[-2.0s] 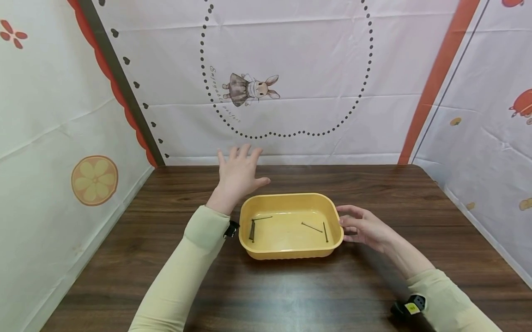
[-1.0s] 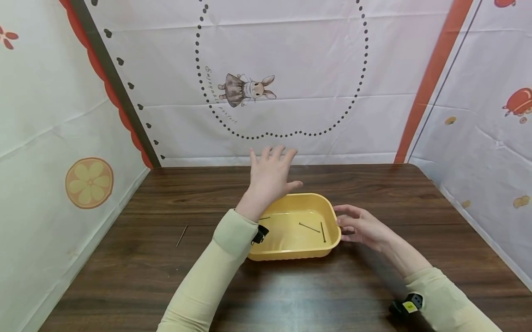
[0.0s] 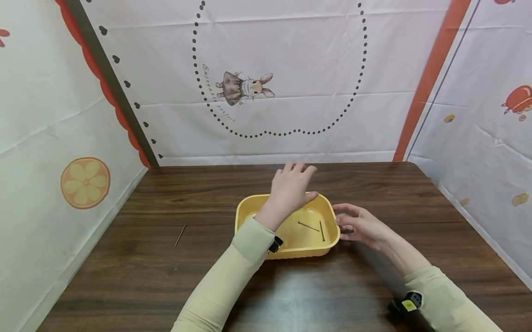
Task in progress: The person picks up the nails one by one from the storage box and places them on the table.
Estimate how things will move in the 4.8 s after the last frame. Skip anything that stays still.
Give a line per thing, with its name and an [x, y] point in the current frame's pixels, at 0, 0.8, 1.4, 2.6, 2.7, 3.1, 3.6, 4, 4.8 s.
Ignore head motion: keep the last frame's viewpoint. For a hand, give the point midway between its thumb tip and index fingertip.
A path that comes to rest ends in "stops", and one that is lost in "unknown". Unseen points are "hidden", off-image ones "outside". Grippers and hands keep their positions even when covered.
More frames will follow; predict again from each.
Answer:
dark metal nail: [308, 226] [308, 226] [308, 226] [308, 226] [308, 226] [308, 226] [308, 226] [315, 235] [316, 236]
left hand: [314, 182] [317, 189] [317, 194] [308, 219] [308, 219] [309, 221] [311, 223] [314, 228] [310, 232]
right hand: [330, 214] [331, 214] [331, 214] [332, 218] [333, 219] [334, 222] [335, 225] [335, 226] [336, 232]

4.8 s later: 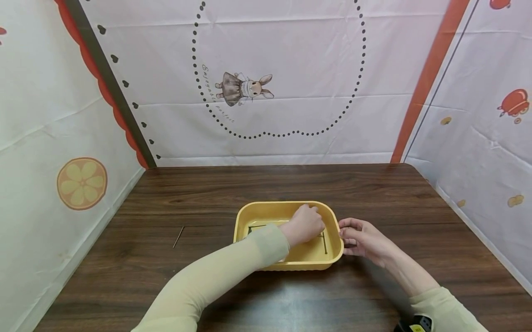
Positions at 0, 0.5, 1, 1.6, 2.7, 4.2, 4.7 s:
dark metal nail: [319, 237] [320, 236] [317, 232] [307, 222] [274, 193] [203, 208] [194, 219]
left hand: [310, 233] [307, 234] [303, 231] [295, 224] [257, 202] [191, 220] [186, 227]

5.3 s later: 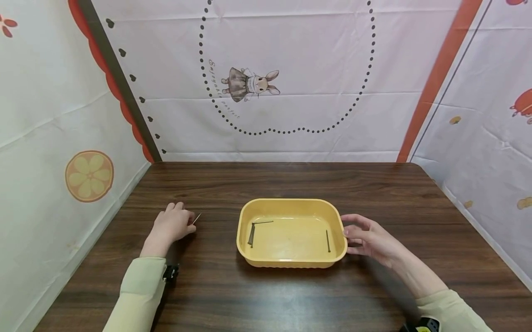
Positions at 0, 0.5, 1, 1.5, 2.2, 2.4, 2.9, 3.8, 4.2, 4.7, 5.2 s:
left hand: [188, 230] [184, 233] [184, 235] [185, 234] [190, 218] [191, 216] [203, 204] [241, 185] [262, 180] [286, 171] [299, 171]

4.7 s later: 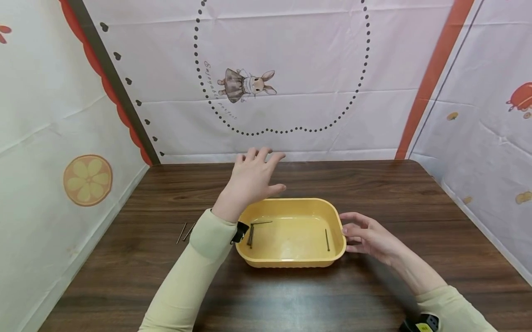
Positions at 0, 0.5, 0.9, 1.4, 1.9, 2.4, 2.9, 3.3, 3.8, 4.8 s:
dark metal nail: [327, 240] [327, 240] [327, 240] [327, 240] [327, 240] [327, 240] [327, 240] [323, 246] [311, 246] [318, 241]
left hand: [282, 171] [296, 171] [299, 175] [310, 185] [316, 207] [320, 224] [323, 230] [322, 237] [314, 238] [315, 239]

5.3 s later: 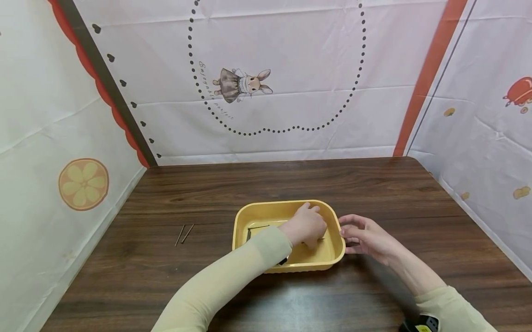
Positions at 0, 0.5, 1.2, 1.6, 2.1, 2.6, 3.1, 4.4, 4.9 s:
dark metal nail: [320, 238] [318, 236] [315, 226] [311, 214] [300, 203] [286, 193] [259, 184] [204, 197] [198, 214]
left hand: [309, 244] [310, 244] [304, 232] [299, 220] [290, 207] [273, 197] [245, 190] [194, 208] [190, 225]

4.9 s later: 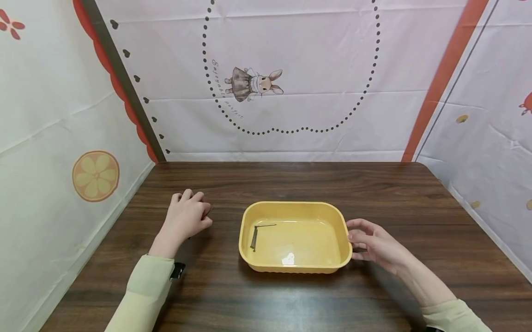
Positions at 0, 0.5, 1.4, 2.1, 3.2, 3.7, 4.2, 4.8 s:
dark metal nail: [208, 210] [206, 219] [205, 227] [204, 227] [204, 230] [204, 230] [204, 230] hidden
left hand: [198, 221] [197, 229] [197, 237] [196, 235] [200, 223] [218, 198] [238, 185] [278, 187]

